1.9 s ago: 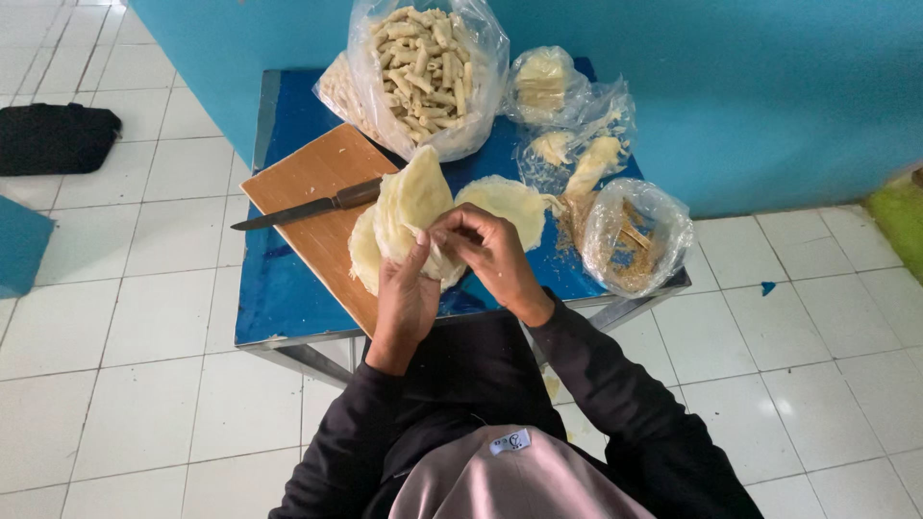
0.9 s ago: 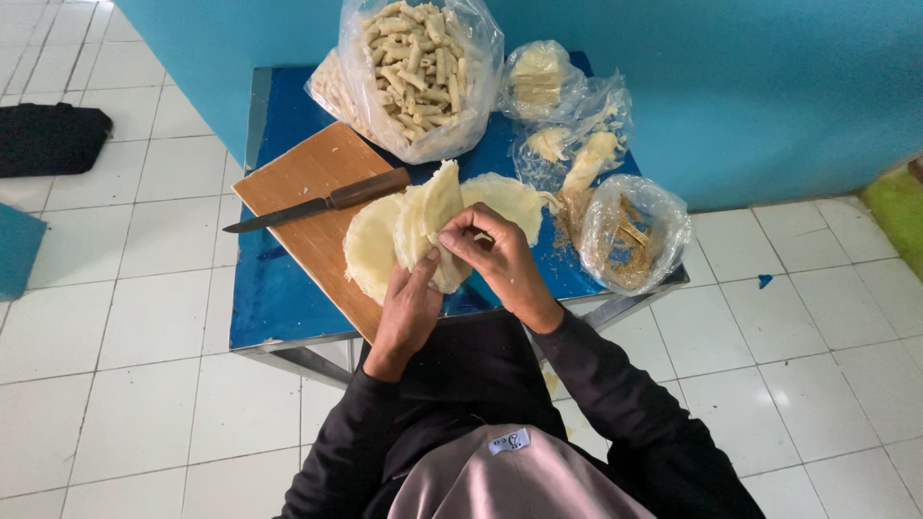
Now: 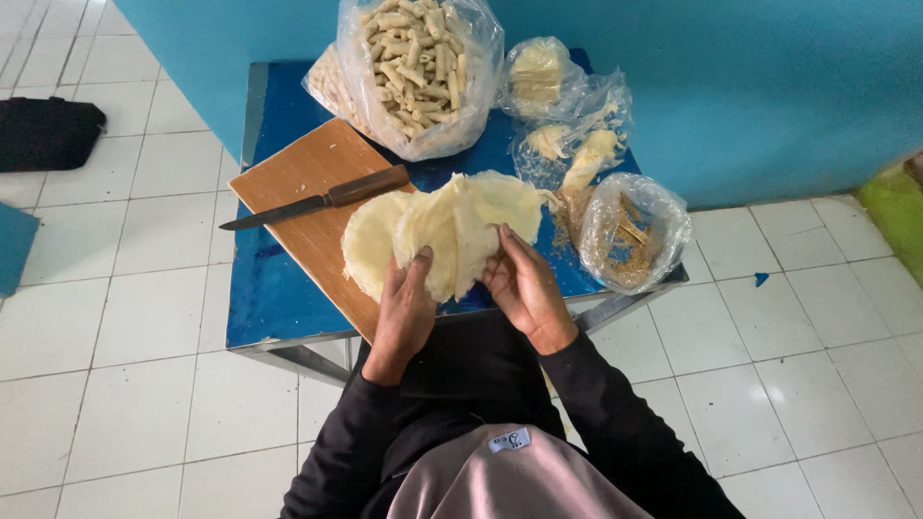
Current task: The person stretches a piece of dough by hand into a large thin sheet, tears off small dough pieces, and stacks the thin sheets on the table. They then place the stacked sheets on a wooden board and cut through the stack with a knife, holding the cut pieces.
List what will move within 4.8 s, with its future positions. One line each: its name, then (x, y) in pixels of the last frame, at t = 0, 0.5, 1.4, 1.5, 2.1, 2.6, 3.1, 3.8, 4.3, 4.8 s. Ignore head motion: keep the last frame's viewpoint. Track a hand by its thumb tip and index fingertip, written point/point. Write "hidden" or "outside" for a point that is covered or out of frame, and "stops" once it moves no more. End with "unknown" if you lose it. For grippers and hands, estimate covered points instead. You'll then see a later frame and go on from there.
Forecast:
bunch of thin dough sheets: (436, 238) (447, 263) (223, 253) (215, 255) (241, 249) (329, 215) (401, 222) (422, 247) (351, 272) (225, 249)
thin round dough sheet: (476, 238) (491, 262) (418, 184) (400, 245) (397, 247) (363, 235) (363, 235) (363, 235) (363, 235) hidden
thin round dough sheet: hidden hidden hidden hidden hidden hidden (423, 226) (465, 251) (471, 286) (398, 239)
left hand: (431, 255)/(438, 232) (426, 262)/(442, 244) (172, 284)/(170, 232) (170, 288)/(163, 238) (199, 274)/(197, 226) (288, 233)/(309, 192) (386, 235)/(405, 212) (405, 236)/(418, 219) (307, 246)/(319, 218) (163, 263)/(183, 220)
right hand: (507, 226)/(486, 224) (507, 252)/(493, 232) (429, 225)/(412, 209) (413, 269)/(389, 254) (423, 250)/(397, 217) (433, 196)/(419, 176) (438, 222)/(436, 220) (490, 225)/(472, 215) (531, 275)/(502, 271) (403, 261)/(385, 238)

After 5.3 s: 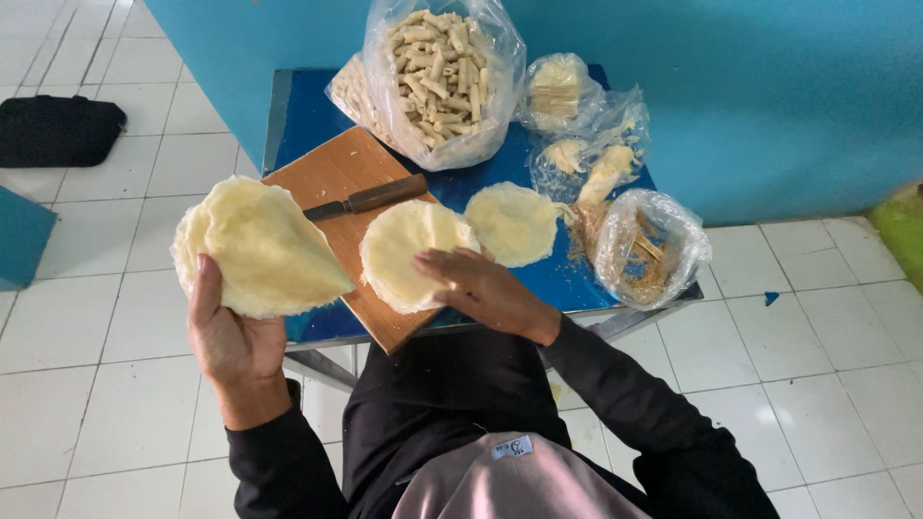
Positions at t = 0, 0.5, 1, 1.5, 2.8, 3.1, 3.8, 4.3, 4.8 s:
bunch of thin dough sheets: (257, 249) (275, 251) (280, 252) (295, 242) (417, 235) (440, 241) (431, 256) (415, 270) (256, 240)
thin round dough sheet: (418, 254) (418, 255) (419, 255) (379, 248) stops
thin round dough sheet: hidden hidden hidden hidden (476, 250) (494, 254) (528, 278) (513, 299) (537, 255)
left hand: (201, 260)/(222, 221) (219, 260)/(239, 224) (226, 261)/(246, 223) (244, 248)/(260, 209) (384, 243)/(408, 220) (414, 251)/(437, 236) (409, 237)/(428, 216) (376, 233)/(396, 213) (195, 244)/(216, 207)
right hand: (439, 298)/(418, 264) (462, 242)/(470, 240) (467, 231)/(473, 231) (400, 297)/(376, 251) (497, 224)/(486, 222) (490, 243)/(475, 225) (501, 254)/(478, 234) (505, 277)/(478, 263) (554, 235)/(527, 228)

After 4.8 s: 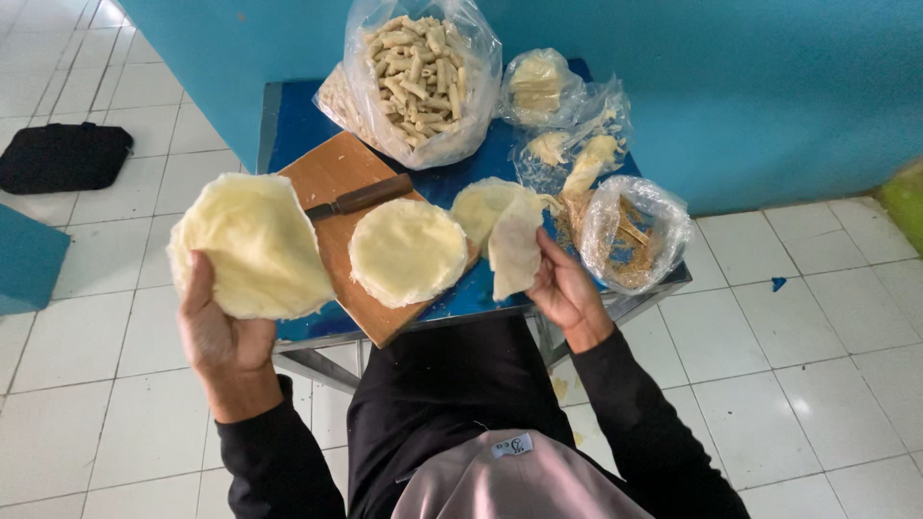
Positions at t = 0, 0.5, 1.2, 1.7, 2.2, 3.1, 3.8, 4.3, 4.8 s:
bunch of thin dough sheets: (251, 247) (220, 265) (260, 252) (300, 234) (367, 215) (419, 249) (360, 282) (236, 275) (226, 280)
thin round dough sheet: (515, 242) (399, 249) (400, 246) (403, 264) (403, 264) (403, 264) (403, 264) (403, 264) hidden
thin round dough sheet: hidden hidden hidden hidden hidden (463, 248) (465, 285) (500, 194) (407, 251)
left hand: (192, 252)/(212, 217) (158, 275)/(175, 237) (204, 261)/(222, 223) (232, 249)/(255, 203) (319, 233)/(353, 195) (382, 232)/(409, 215) (285, 246)/(322, 229) (154, 268)/(191, 243) (139, 284)/(171, 251)
right hand: (545, 228)/(518, 222) (411, 288)/(388, 265) (450, 239)/(461, 233) (418, 245)/(410, 209) (388, 249)/(398, 213) (478, 225)/(450, 218) (521, 260)/(492, 254) (537, 177)/(513, 172) (419, 292)/(401, 267)

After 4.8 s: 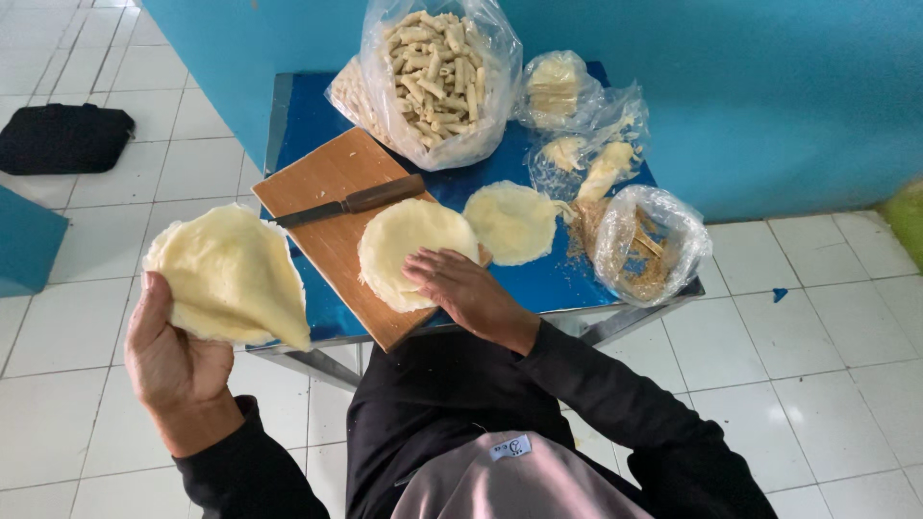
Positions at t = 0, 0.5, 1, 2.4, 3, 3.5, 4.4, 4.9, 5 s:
bunch of thin dough sheets: (231, 275) (249, 269) (369, 222) (432, 223) (436, 240) (434, 256) (240, 260) stops
thin round dough sheet: (417, 254) (414, 255) (386, 242) (386, 242) (386, 242) (386, 242) (386, 242) hidden hidden
thin round dough sheet: hidden hidden hidden hidden (474, 244) (484, 268) (476, 161) (416, 254) (416, 254)
left hand: (142, 277)/(175, 244) (174, 268)/(203, 236) (314, 231)/(346, 200) (432, 243)/(439, 218) (420, 228)/(440, 209) (419, 239)/(438, 217) (179, 268)/(195, 236) stops
right hand: (425, 294)/(408, 268) (408, 281)/(385, 244) (424, 228)/(422, 209) (445, 247)/(443, 243) (514, 223)/(479, 218) (509, 255)/(480, 238) (484, 196)/(473, 179) (441, 285)/(412, 266) (440, 296)/(414, 263)

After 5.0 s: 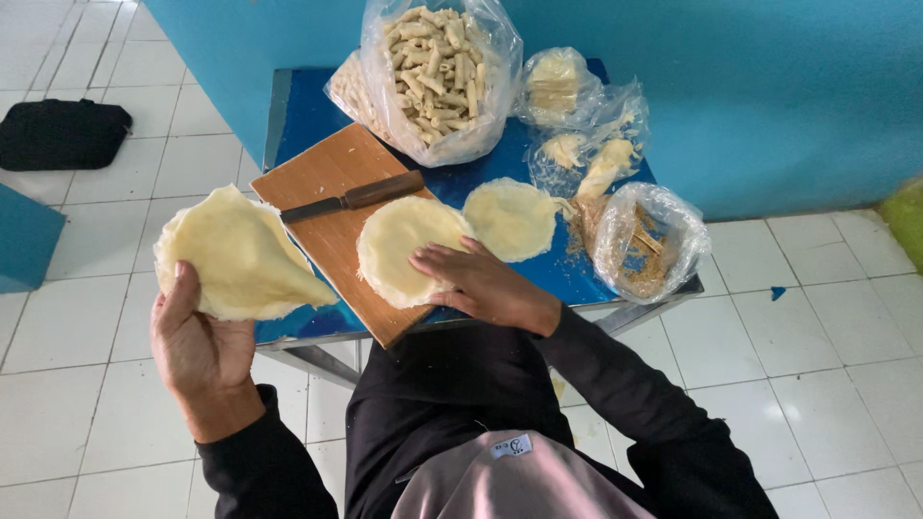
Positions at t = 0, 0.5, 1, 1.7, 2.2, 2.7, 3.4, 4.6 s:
bunch of thin dough sheets: (238, 258) (261, 253) (356, 218) (430, 213) (430, 233) (442, 249) (378, 278) (215, 267)
thin round dough sheet: (415, 251) (414, 250) (381, 240) (381, 240) (381, 240) (381, 240) (381, 240) hidden
thin round dough sheet: hidden hidden hidden hidden (471, 232) (483, 244) (468, 286) (412, 249)
left hand: (175, 263)/(195, 230) (203, 256)/(225, 223) (304, 231)/(334, 195) (396, 227)/(432, 207) (410, 228)/(434, 210) (422, 233)/(449, 216) (331, 236)/(361, 212) (147, 283)/(169, 237)
right hand: (439, 293)/(413, 260) (455, 228)/(465, 227) (447, 212)/(445, 199) (441, 225)/(445, 217) (491, 213)/(483, 212) (495, 233)/(474, 216) (524, 281)/(500, 272) (436, 289)/(413, 274)

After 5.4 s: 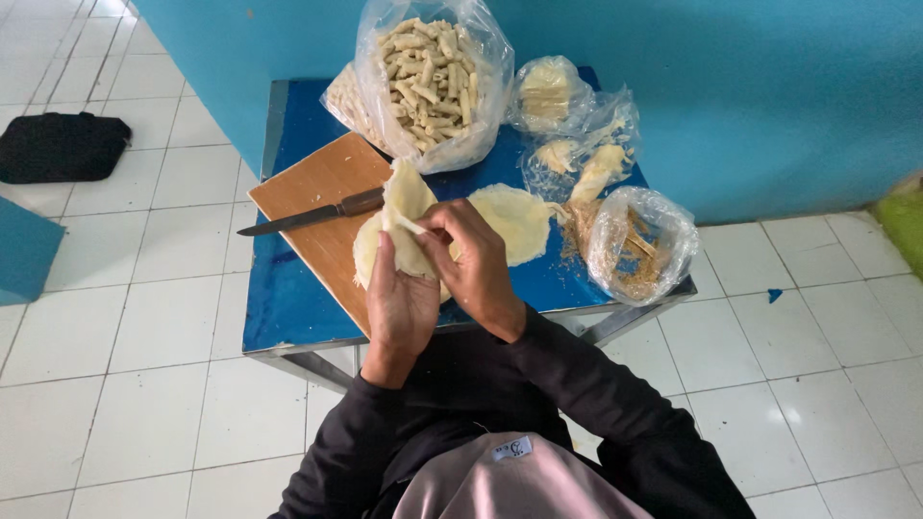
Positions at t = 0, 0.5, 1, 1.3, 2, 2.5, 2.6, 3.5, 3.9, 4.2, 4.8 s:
bunch of thin dough sheets: (407, 216) (414, 227) (338, 233) (243, 248) (266, 233) (441, 229) (463, 232) (517, 272) (513, 265) (513, 275) (503, 281)
thin round dough sheet: hidden (484, 213) (508, 240) (540, 206) (414, 257) stops
left hand: (376, 232)/(407, 205) (376, 225)/(402, 207) (269, 236)/(289, 198) (186, 262)/(186, 219) (218, 255)/(221, 209) (383, 232)/(401, 196) (404, 224)/(427, 200) (510, 269)/(505, 268) (528, 306)/(517, 299) (522, 299)/(516, 297) (509, 301)/(505, 300)
right hand: (414, 232)/(422, 224) (507, 210)/(489, 204) (556, 235)/(532, 223) (543, 209)/(533, 193) (417, 318)/(392, 270) (472, 213)/(471, 176) (494, 207)/(493, 183) (530, 252)/(534, 229) (528, 283)/(532, 280) (529, 286)/(529, 289) (519, 300)/(523, 290)

